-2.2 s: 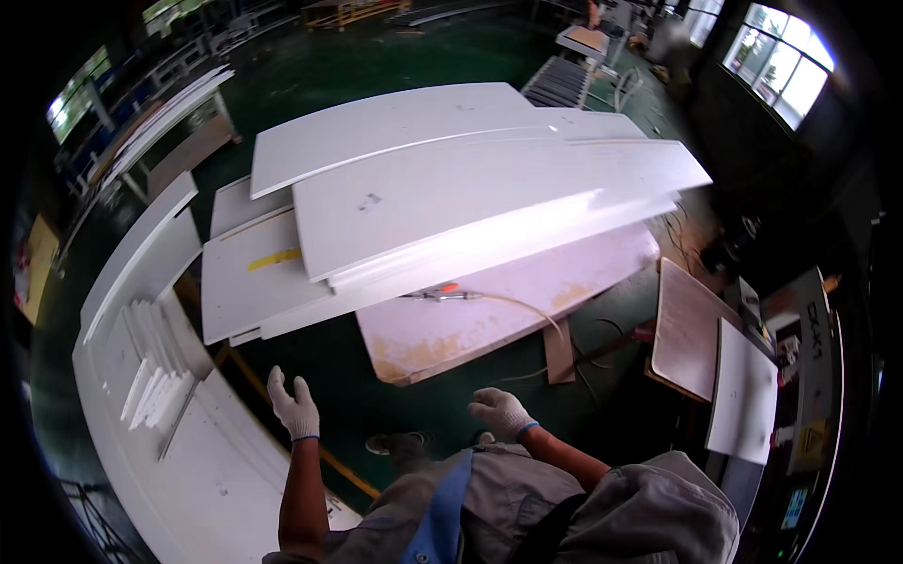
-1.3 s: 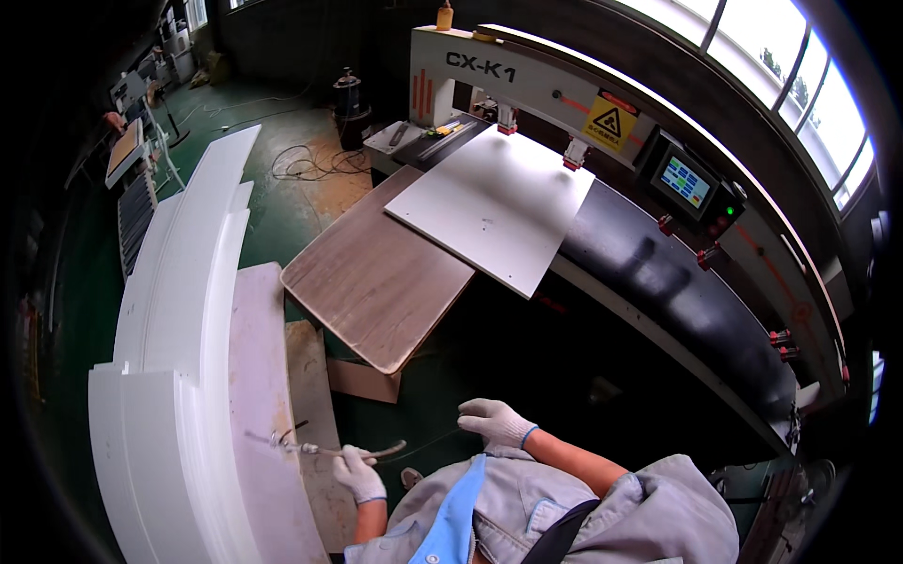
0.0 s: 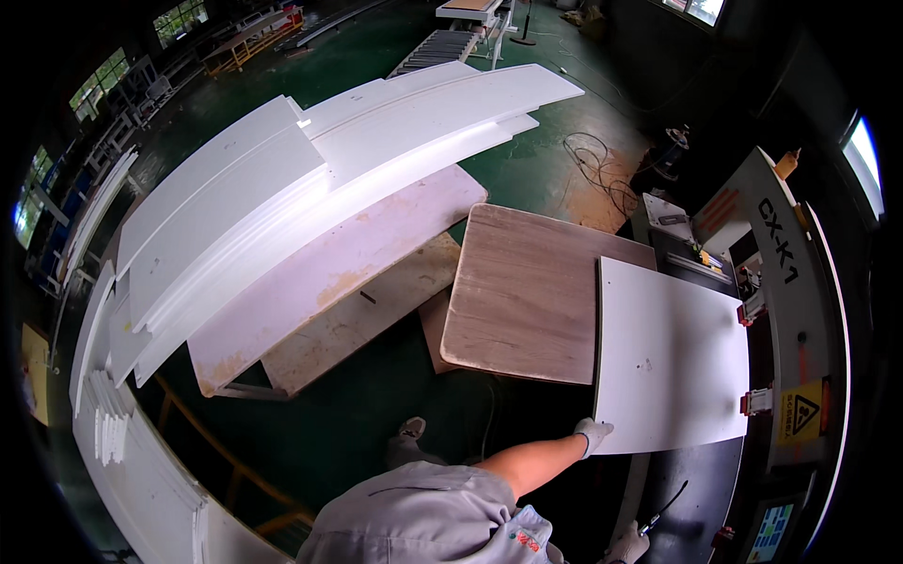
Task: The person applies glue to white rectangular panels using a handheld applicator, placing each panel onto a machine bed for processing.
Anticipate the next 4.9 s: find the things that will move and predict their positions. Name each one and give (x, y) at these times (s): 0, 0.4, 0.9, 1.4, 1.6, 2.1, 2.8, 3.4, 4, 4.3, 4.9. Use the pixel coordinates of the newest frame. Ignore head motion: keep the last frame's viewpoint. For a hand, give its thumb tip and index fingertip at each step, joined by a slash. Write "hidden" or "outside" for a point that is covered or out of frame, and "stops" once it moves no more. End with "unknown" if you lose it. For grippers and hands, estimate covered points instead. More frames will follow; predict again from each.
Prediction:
long-nozzle applicator gun with hose: (649, 525) (647, 495) (647, 438) (608, 521) outside (553, 563) (617, 464) (710, 427) (766, 348) (764, 357) (474, 397)
wide white panel: (670, 361) (619, 377) (521, 367) (546, 385) (570, 439) (639, 447) (673, 373) (675, 349) stops
left hand: (618, 425)/(610, 427) (497, 388)/(495, 397) (449, 439)/(453, 445) (458, 386)/(451, 388) (453, 434)/(448, 430) (513, 424)/(507, 429) (489, 404)/(483, 407) (476, 394)/(468, 404) (459, 394)/(451, 404) (435, 397)/(429, 407) (376, 413)/(376, 422)
right hand: (642, 516)/(627, 529) (634, 494)/(628, 503) (640, 438)/(639, 447) (591, 524)/(580, 531) outside (555, 553)/(548, 553) (612, 451)/(602, 452) (705, 423)/(694, 425) (772, 340)/(760, 341) (771, 349)/(762, 352) (472, 412)/(484, 422)

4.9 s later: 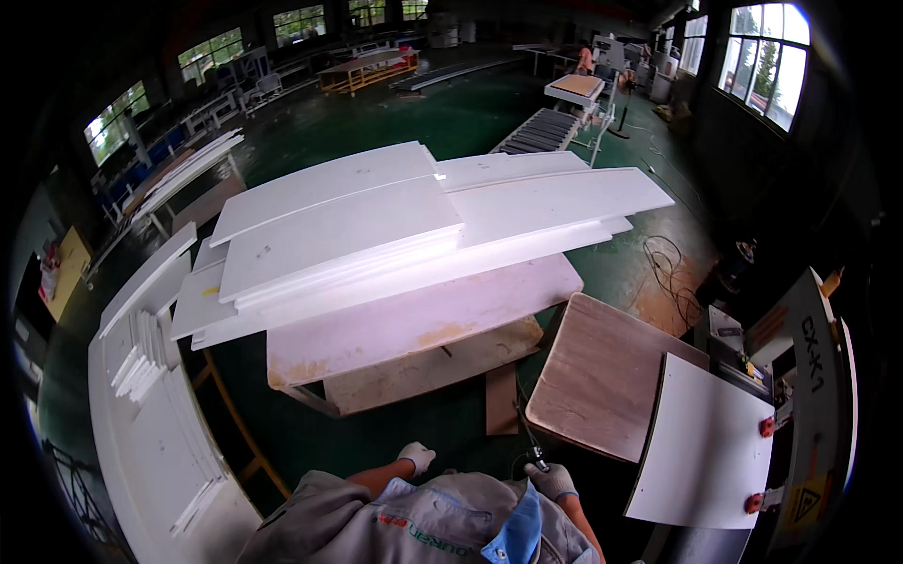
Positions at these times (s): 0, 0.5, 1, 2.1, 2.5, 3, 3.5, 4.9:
long-nozzle applicator gun with hose: (538, 455) (522, 429) (535, 430) (468, 242) (476, 224) (487, 230) (517, 241) (498, 202)
narrow white grooved panel: (339, 237) (339, 237) (339, 237) (330, 218) (340, 214) (333, 225) (328, 212) (314, 205)
left hand: (436, 454)/(434, 462) outside outside (227, 348)/(249, 343) (267, 250)/(273, 252) (245, 238)/(290, 199) (288, 270)/(297, 256) (290, 191)/(270, 185)
right hand: (533, 468)/(539, 478) (521, 451)/(528, 460) (536, 456)/(544, 462) (460, 246)/(462, 261) (469, 227)/(473, 238) (475, 234)/(477, 240) (503, 237)/(500, 242) (491, 195)/(489, 206)

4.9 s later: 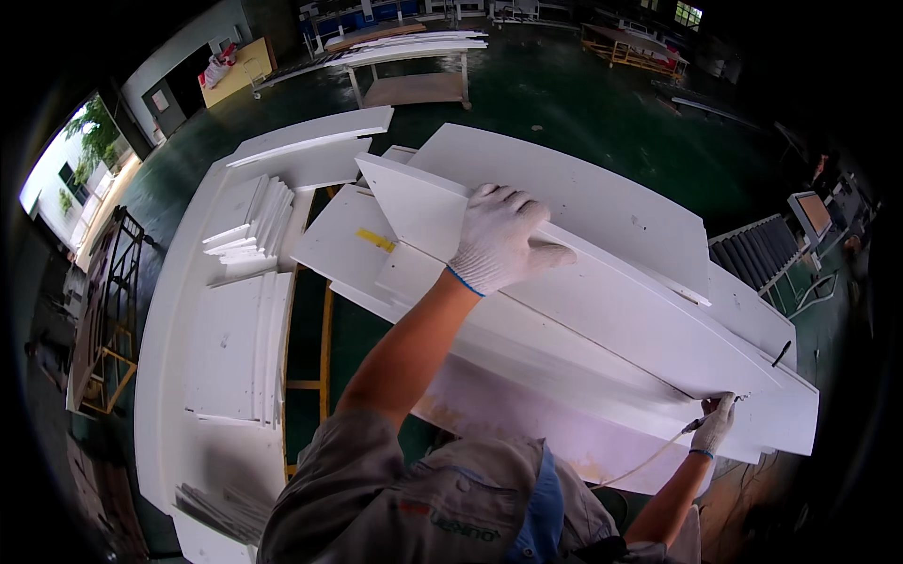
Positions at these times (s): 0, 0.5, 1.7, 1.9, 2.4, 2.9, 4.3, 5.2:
long-nozzle applicator gun with hose: (734, 400) (718, 419) outside outside outside outside (544, 439) (331, 345)
wide white panel: outside outside outside outside outside outside (286, 489) (216, 416)
narrow white grooved panel: (586, 289) (621, 325) (572, 294) stops
left hand: (569, 253)/(545, 222) (550, 274)/(512, 236) (515, 502)/(515, 495) (498, 518)/(497, 514) outside outside (209, 503)/(224, 512) (184, 478)/(193, 490)
right hand: (736, 391)/(723, 391) (721, 413)/(712, 409) outside outside outside outside (544, 418)/(541, 446) (326, 347)/(331, 354)

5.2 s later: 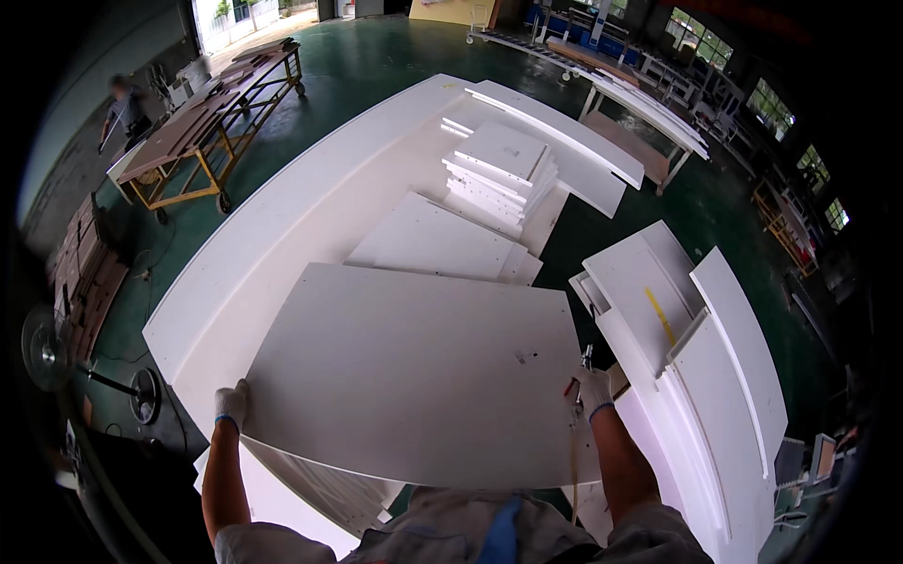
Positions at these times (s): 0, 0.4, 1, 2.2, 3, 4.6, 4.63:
long-nozzle applicator gun with hose: (584, 369) (558, 293) (574, 279) outside outside hidden hidden
wide white panel: (420, 374) (412, 335) (434, 330) (515, 284) hidden hidden hidden
narrow white grooved panel: (720, 430) (720, 430) (720, 430) (726, 428) (707, 467) outside outside
left hand: (247, 380)/(245, 397) (232, 403)/(235, 418) (356, 457)/(366, 464) (676, 365)/(664, 374) (657, 431)/(660, 427) outside outside
right hand: (578, 368)/(577, 376) (554, 296)/(559, 312) (573, 264)/(568, 278) outside outside unknown

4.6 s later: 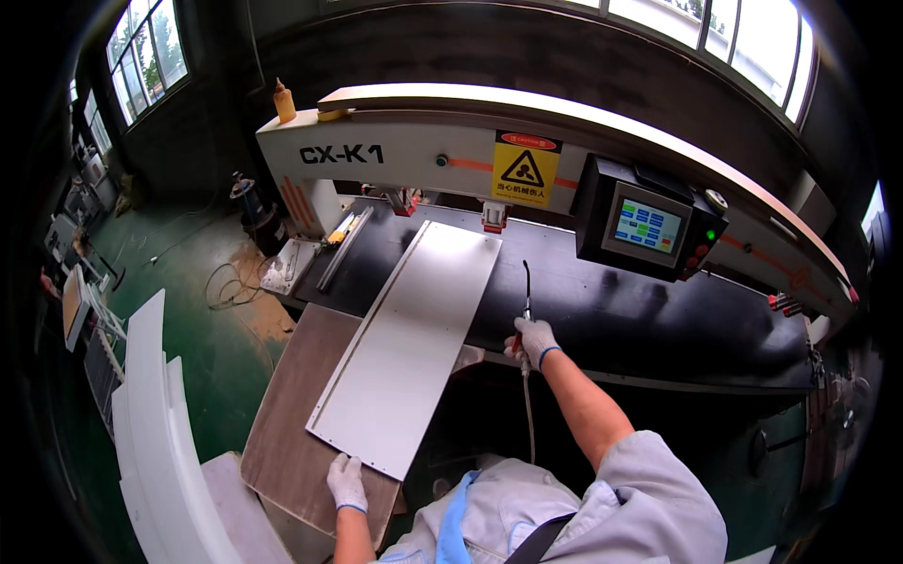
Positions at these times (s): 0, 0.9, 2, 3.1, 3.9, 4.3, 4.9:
long-nozzle applicator gun with hose: (526, 317) (533, 297) (529, 309) (406, 286) (453, 519) (537, 469) (456, 221)
narrow white grooved panel: (409, 343) (402, 311) (405, 308) (393, 318) stops
left hand: (360, 458)/(356, 452) (400, 437)/(375, 431) (415, 436)/(376, 426) (396, 481)/(383, 484) outside (200, 552)/(212, 549) outside
right hand: (520, 320)/(516, 333) (533, 307)/(535, 306) (526, 320)/(529, 325) (403, 282)/(409, 299) (460, 526)/(470, 521) (531, 480)/(541, 478) (463, 233)/(476, 236)

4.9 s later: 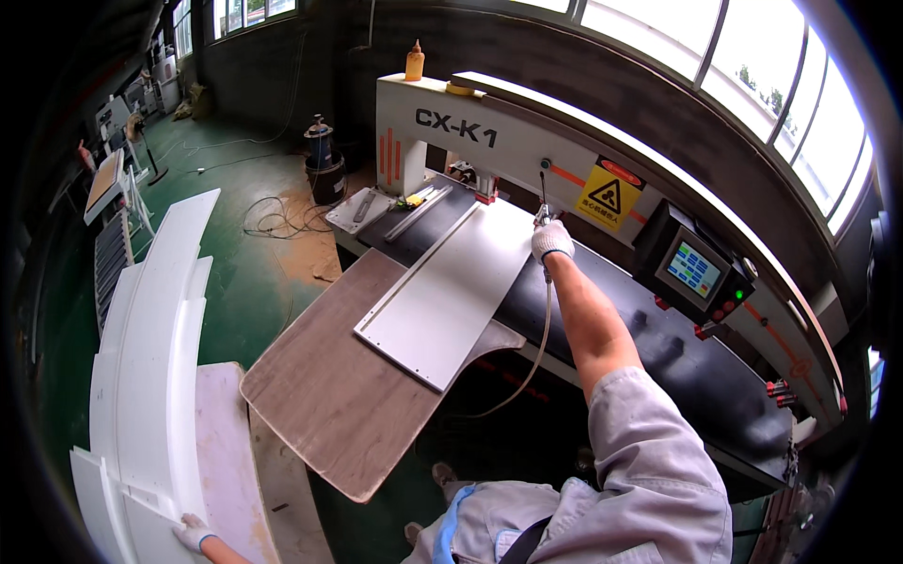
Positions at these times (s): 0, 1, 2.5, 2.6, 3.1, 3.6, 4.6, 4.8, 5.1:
long-nozzle applicator gun with hose: (543, 216) (528, 380) (661, 520) (656, 516) (658, 494) (672, 490) (657, 484) (635, 485) (628, 473)
narrow white grooved panel: (152, 533) outside (699, 425) (690, 422) (695, 403) (696, 399) (696, 402) (683, 408) (681, 402)
left hand: (177, 527)/(186, 518) outside (612, 472)/(607, 480) (602, 467)/(598, 478) (608, 442)/(603, 452) (606, 441)/(600, 452) (599, 465)/(596, 474) (588, 460)/(582, 469) (529, 422)/(520, 421)
right hand: (547, 227)/(554, 235) (527, 394)/(530, 402) (657, 525)/(650, 542) (648, 521)/(642, 539) (651, 498)/(644, 507) (668, 494)/(663, 507) (660, 493)/(658, 502) (642, 496)/(638, 501) (627, 484)/(628, 489)

